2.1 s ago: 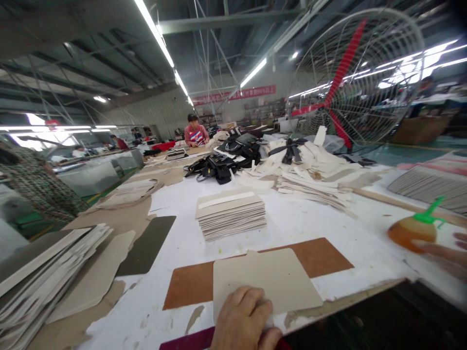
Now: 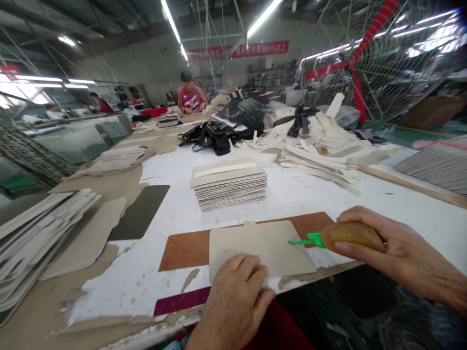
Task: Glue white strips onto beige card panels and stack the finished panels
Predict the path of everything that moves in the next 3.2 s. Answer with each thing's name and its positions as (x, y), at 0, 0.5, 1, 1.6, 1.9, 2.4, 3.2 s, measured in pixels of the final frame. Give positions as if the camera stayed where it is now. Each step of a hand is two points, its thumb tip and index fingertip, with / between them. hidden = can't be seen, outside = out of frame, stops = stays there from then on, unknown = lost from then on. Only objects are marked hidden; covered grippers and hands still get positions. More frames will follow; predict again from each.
glue bottle with green nozzle: (347, 238) (340, 235) (330, 230) (341, 235) (330, 231) (275, 234) (260, 237)
left hand: (271, 291)/(270, 276) (272, 291)/(270, 278) (270, 291)/(271, 277) (272, 292)/(271, 278) (276, 295)/(270, 284) (282, 298)/(268, 286) (282, 297)/(266, 288)
right hand: (330, 240)/(337, 231) (321, 236)/(329, 232) (317, 231)/(321, 227) (321, 236)/(327, 229) (316, 225)/(320, 218) (262, 236)/(269, 227) (249, 241)/(257, 232)

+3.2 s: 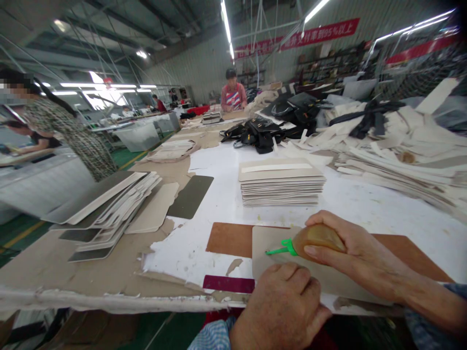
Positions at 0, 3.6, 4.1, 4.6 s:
glue bottle with green nozzle: (316, 242) hidden outside outside
white strip: hidden (329, 128) (310, 254) (313, 269)
right hand: (304, 244)/(310, 236) (319, 148)/(323, 149) (376, 258)/(367, 275) (370, 280)/(353, 282)

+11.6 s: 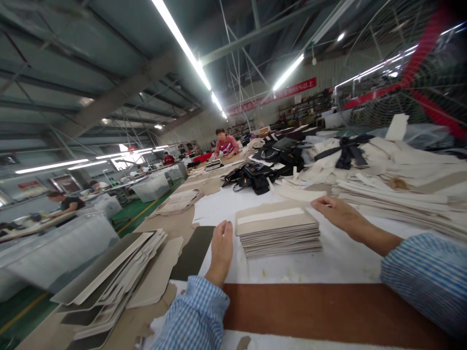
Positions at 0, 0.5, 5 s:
beige card panel: (274, 216) (273, 216) (246, 220)
white strip: (271, 215) (271, 215) (244, 218)
stack of beige panels with white strips: (278, 233) (277, 233) (249, 235)
beige card panel: (159, 272) (159, 272) outside
left hand: (230, 222)/(229, 223) (231, 221)/(245, 227) (263, 347)/(257, 339)
right hand: (307, 204)/(311, 208) (309, 208)/(304, 225) (394, 331)/(392, 336)

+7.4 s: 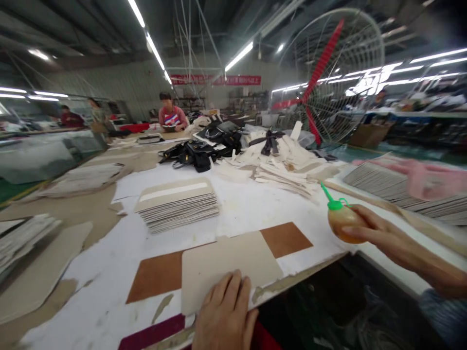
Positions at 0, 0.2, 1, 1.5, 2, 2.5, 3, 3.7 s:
glue bottle with green nozzle: (345, 222) (323, 243) (288, 248) (273, 246) (271, 243) (275, 245) (257, 248) (211, 262)
left hand: (247, 305)/(246, 281) (251, 309)/(249, 282) (256, 307)/(250, 283) (257, 305)/(250, 283) (257, 307)/(250, 283) (257, 307)/(250, 283) (258, 321)/(247, 290) (238, 324)/(225, 303)
right hand: (338, 224)/(336, 215) (331, 239)/(321, 225) (290, 249)/(297, 235) (281, 240)/(290, 237) (278, 238)/(283, 233) (280, 244)/(288, 239) (262, 238)/(269, 230) (223, 259)/(235, 247)

